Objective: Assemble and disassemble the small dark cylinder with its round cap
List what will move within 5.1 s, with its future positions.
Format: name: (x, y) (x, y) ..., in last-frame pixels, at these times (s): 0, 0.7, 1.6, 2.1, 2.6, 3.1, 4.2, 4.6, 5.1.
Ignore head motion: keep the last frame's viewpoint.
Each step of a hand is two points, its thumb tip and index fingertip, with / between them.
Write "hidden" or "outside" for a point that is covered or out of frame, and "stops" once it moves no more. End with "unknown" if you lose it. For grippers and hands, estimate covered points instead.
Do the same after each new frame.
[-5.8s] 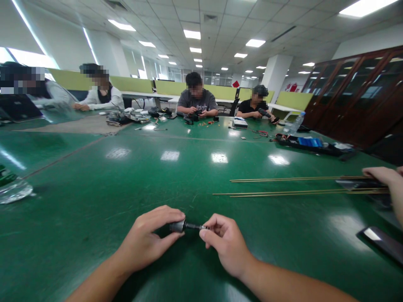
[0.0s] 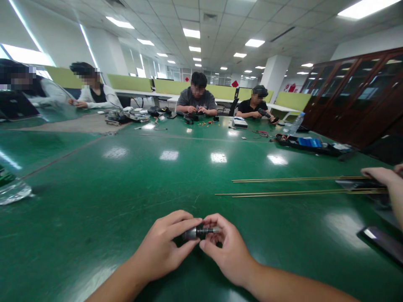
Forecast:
right hand: (201, 243)/(203, 226) (201, 239)/(202, 236) (203, 233)/(201, 236) (203, 233)/(202, 236) (203, 234)/(202, 235) (203, 234)/(201, 234) (203, 235)/(204, 233) stops

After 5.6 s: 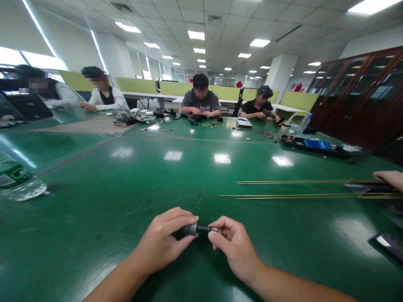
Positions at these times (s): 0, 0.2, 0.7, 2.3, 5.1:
small dark cylinder with metal shaft: (190, 229) (190, 228) hidden (188, 225) (55, 253)
right hand: (208, 234)/(211, 233) (210, 233)/(211, 233) (210, 233)/(213, 233) (214, 230)/(218, 230) (206, 250)/(193, 260)

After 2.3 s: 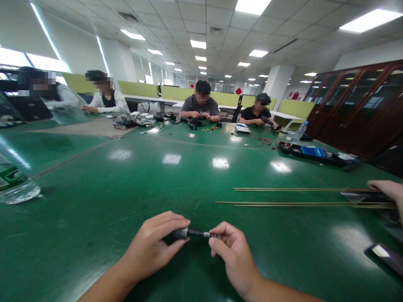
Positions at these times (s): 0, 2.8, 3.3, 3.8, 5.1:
small dark cylinder with metal shaft: (182, 233) (44, 262) (107, 226) (141, 206) (192, 239)
small round cap with coil spring: (215, 237) hidden hidden (140, 204) (206, 240)
right hand: (209, 239)/(212, 238) (200, 260)/(186, 271) (197, 263)/(185, 268) (205, 247)/(199, 241) (203, 246)/(200, 238)

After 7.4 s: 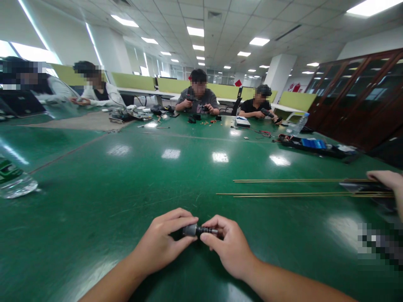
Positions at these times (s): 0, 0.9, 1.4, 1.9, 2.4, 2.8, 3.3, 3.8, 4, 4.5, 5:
small dark cylinder with metal shaft: (190, 230) (190, 229) (189, 229) (188, 229) (188, 229) (187, 228) (186, 227) (185, 226) stops
left hand: (193, 235)/(200, 222) (192, 234)/(199, 221) (192, 234)/(200, 221) (191, 233)/(199, 221) (190, 232)/(198, 221) (190, 232)/(198, 220) (189, 231)/(197, 219) (188, 231)/(196, 218) (187, 230)/(196, 218) (186, 228)/(195, 217) (186, 227)/(194, 215)

